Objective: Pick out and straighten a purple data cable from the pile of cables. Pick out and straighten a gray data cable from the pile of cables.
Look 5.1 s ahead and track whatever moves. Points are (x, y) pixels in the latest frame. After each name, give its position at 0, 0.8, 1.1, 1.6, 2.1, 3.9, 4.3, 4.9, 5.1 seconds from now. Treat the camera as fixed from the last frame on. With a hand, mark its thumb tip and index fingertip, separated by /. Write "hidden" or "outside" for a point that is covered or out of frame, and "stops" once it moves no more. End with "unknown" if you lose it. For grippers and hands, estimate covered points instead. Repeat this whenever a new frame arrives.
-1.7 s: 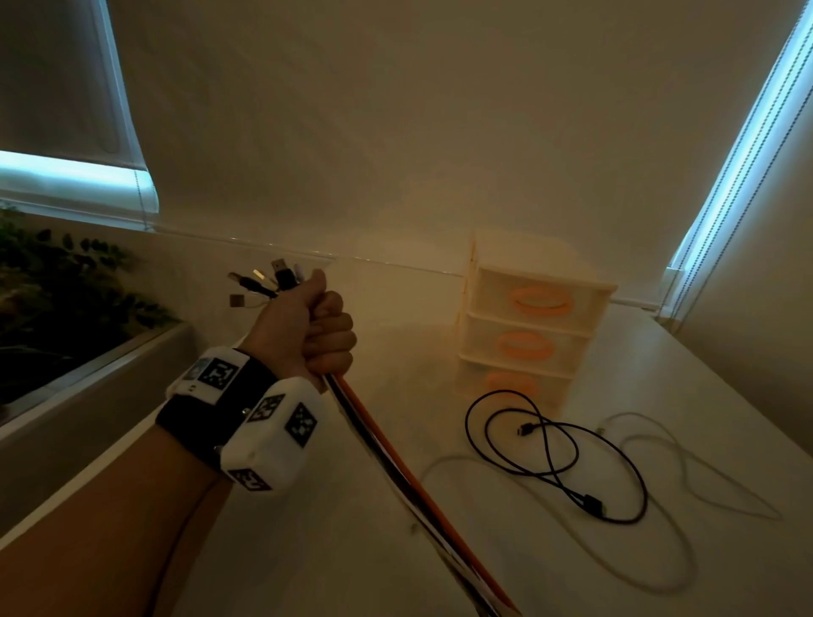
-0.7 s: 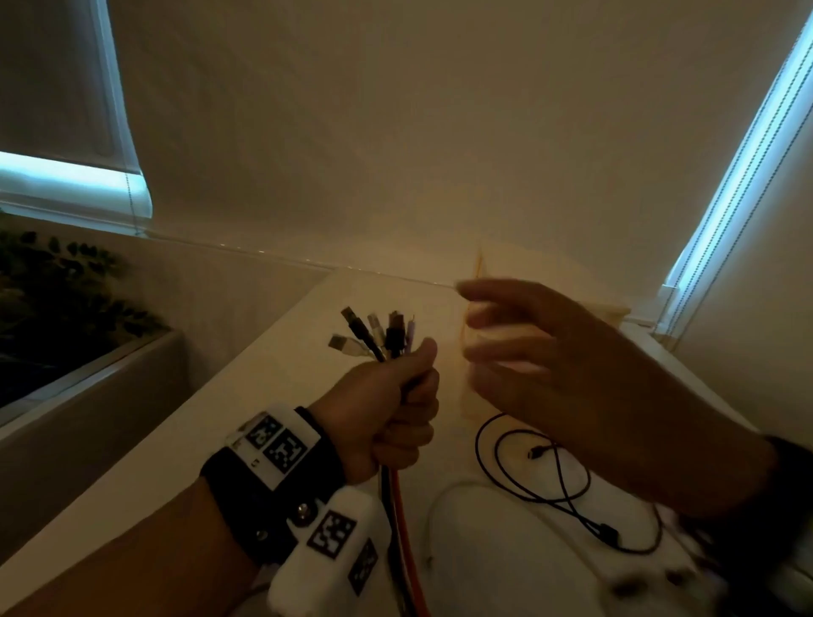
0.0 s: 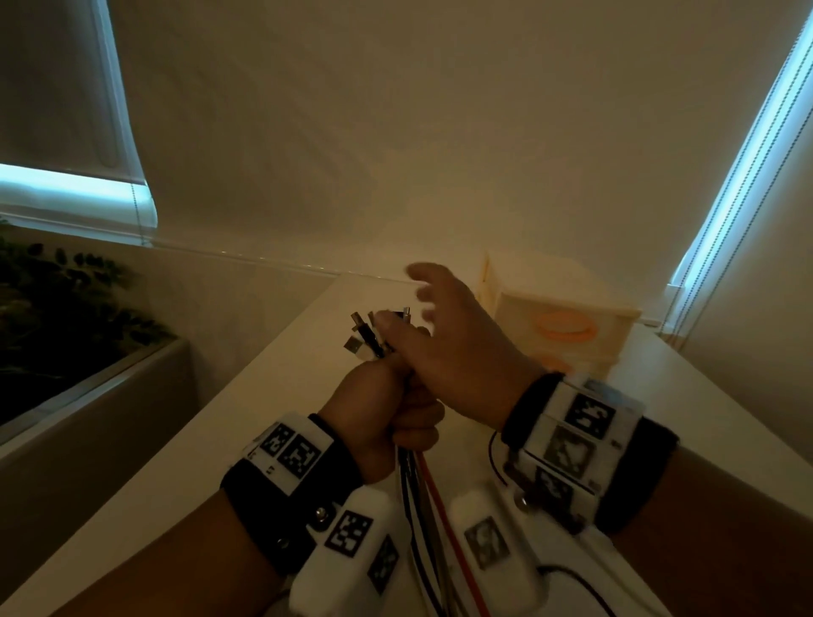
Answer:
bundle of multicolored data cables: (414, 468) (410, 443) (405, 448) (392, 436) (446, 431) hidden hidden hidden (406, 458)
left hand: (424, 354)/(412, 379) (393, 314)/(385, 367) (401, 318)/(417, 346) (403, 374)/(400, 369) (456, 299)/(436, 342) unknown
right hand: (375, 311)/(397, 271) (398, 383)/(427, 437) (351, 309)/(396, 286) (340, 308)/(355, 300) (438, 356)/(419, 412) unknown

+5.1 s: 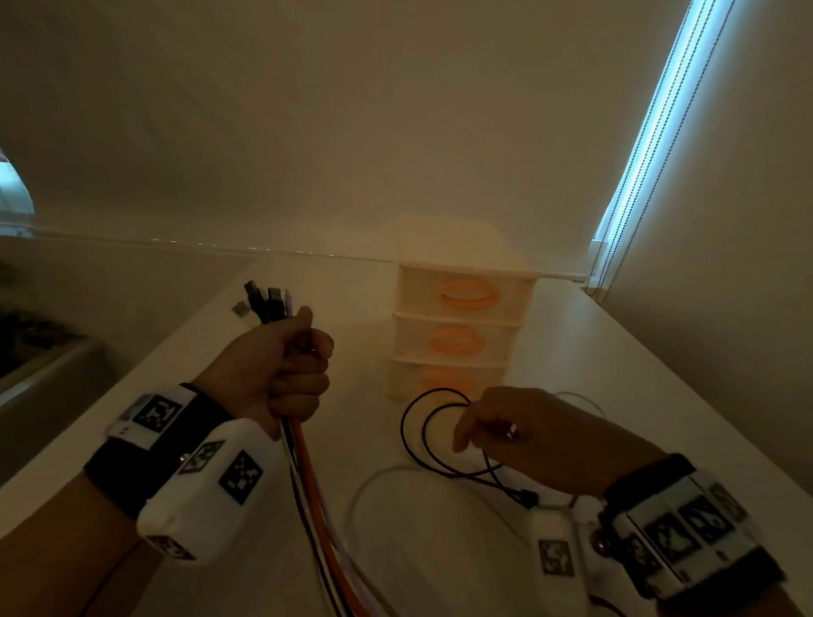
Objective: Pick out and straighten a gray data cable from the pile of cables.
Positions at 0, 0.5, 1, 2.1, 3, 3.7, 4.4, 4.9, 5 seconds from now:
bundle of multicolored data cables: (296, 452) (301, 453) (317, 450) (333, 440) (354, 451) (338, 444) stops
black data cable: (451, 445) (469, 474) (449, 457) (458, 425) (413, 457) (420, 423) (397, 403) (390, 407) (390, 407)
left hand: (315, 304)/(324, 349) (323, 307)/(331, 352) (351, 311)/(385, 340) (321, 310)/(342, 329) (344, 311)/(354, 335) (308, 300)/(314, 314) (328, 318)/(333, 335) stops
right hand: (484, 430)/(461, 441) (464, 435)/(443, 428) (442, 355)/(441, 345) (468, 366)/(459, 382) (392, 386)/(367, 377) (436, 423)/(432, 450) (410, 406)/(403, 431) (424, 414)/(421, 438) (424, 410)/(424, 437)

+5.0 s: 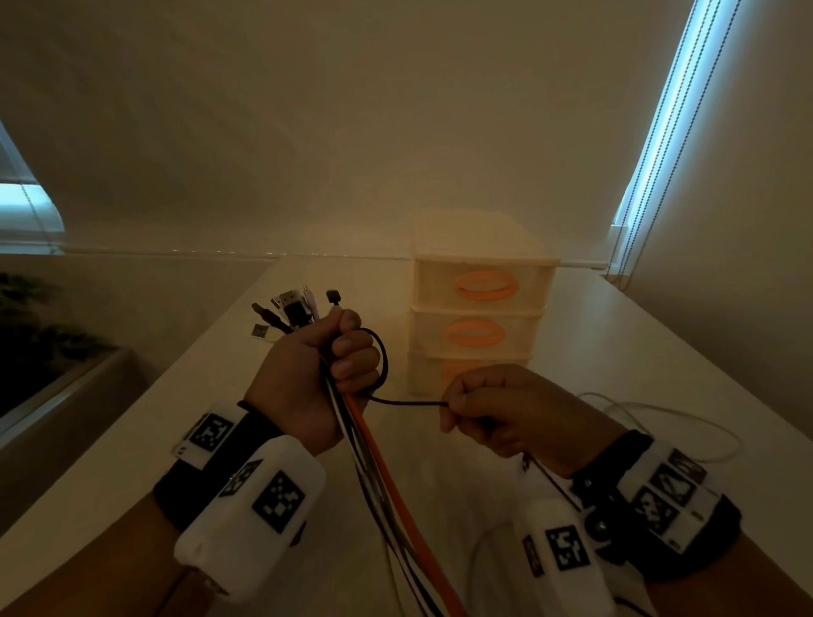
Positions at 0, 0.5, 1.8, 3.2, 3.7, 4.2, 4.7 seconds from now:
bundle of multicolored data cables: (362, 443) (384, 453) (378, 454) (383, 455) (370, 450) (354, 448) hidden
black data cable: (413, 403) (407, 376) (399, 381) (412, 373) (407, 374) (411, 384) hidden
left hand: (347, 312)/(348, 330) (380, 322)/(385, 350) (356, 326)/(362, 346) (365, 326)/(371, 349) (364, 319)/(364, 345) (386, 317)/(374, 347) unknown
right hand: (447, 404)/(448, 431) (429, 385)/(413, 395) (439, 405)/(441, 432) (425, 407)/(418, 415) (449, 389)/(448, 404) (481, 416)/(474, 422) unknown

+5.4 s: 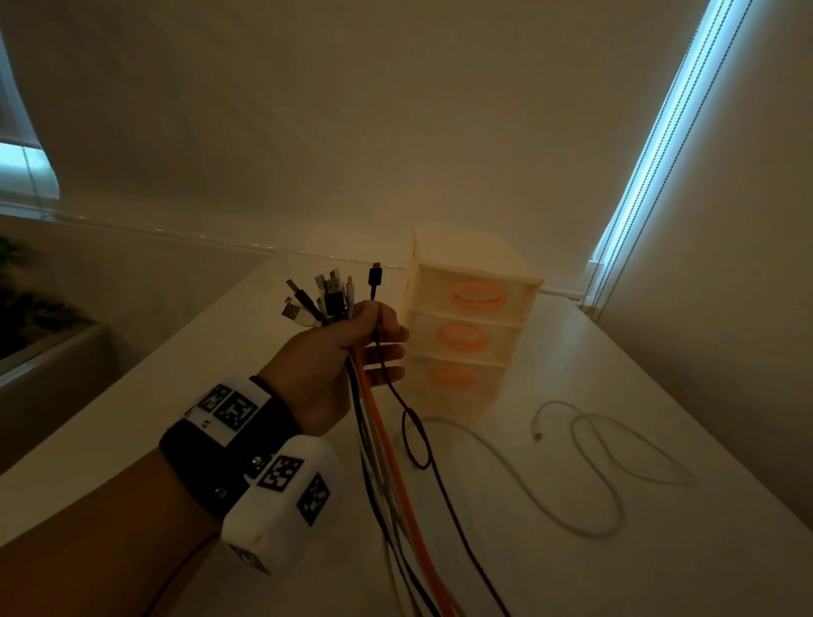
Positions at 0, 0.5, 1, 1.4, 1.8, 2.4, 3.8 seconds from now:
black data cable: hidden (415, 408) hidden hidden hidden hidden (390, 409)

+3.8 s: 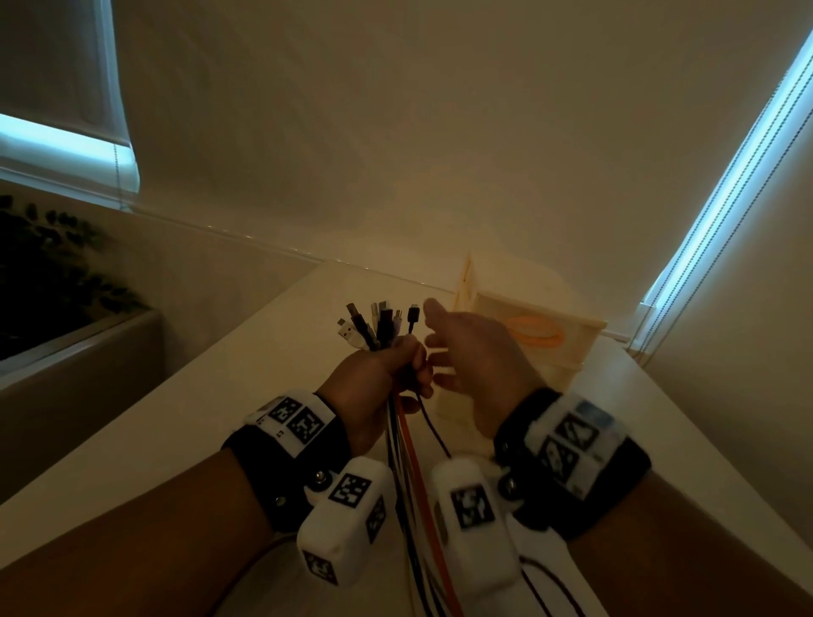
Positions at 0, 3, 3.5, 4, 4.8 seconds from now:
bundle of multicolored data cables: (401, 448) hidden (364, 431) (363, 412) (412, 414)
black data cable: (438, 439) hidden (431, 551) (427, 524) (415, 420)

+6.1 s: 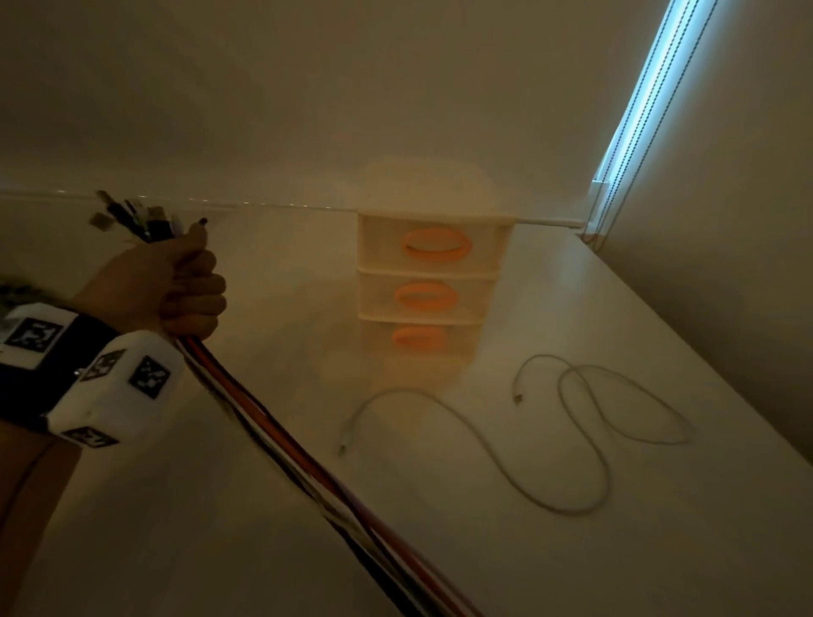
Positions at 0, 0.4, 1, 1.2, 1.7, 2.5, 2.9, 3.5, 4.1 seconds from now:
bundle of multicolored data cables: hidden hidden hidden (237, 417) (257, 400) (280, 394) (286, 422) (287, 406) (303, 443)
black data cable: hidden hidden hidden (255, 426) (273, 413) (296, 397) (300, 448) (299, 409) (317, 464)
light gray data cable: (600, 458) (600, 458) (600, 458) (544, 467) (417, 409) (364, 398) (374, 395) (326, 372) (331, 403)

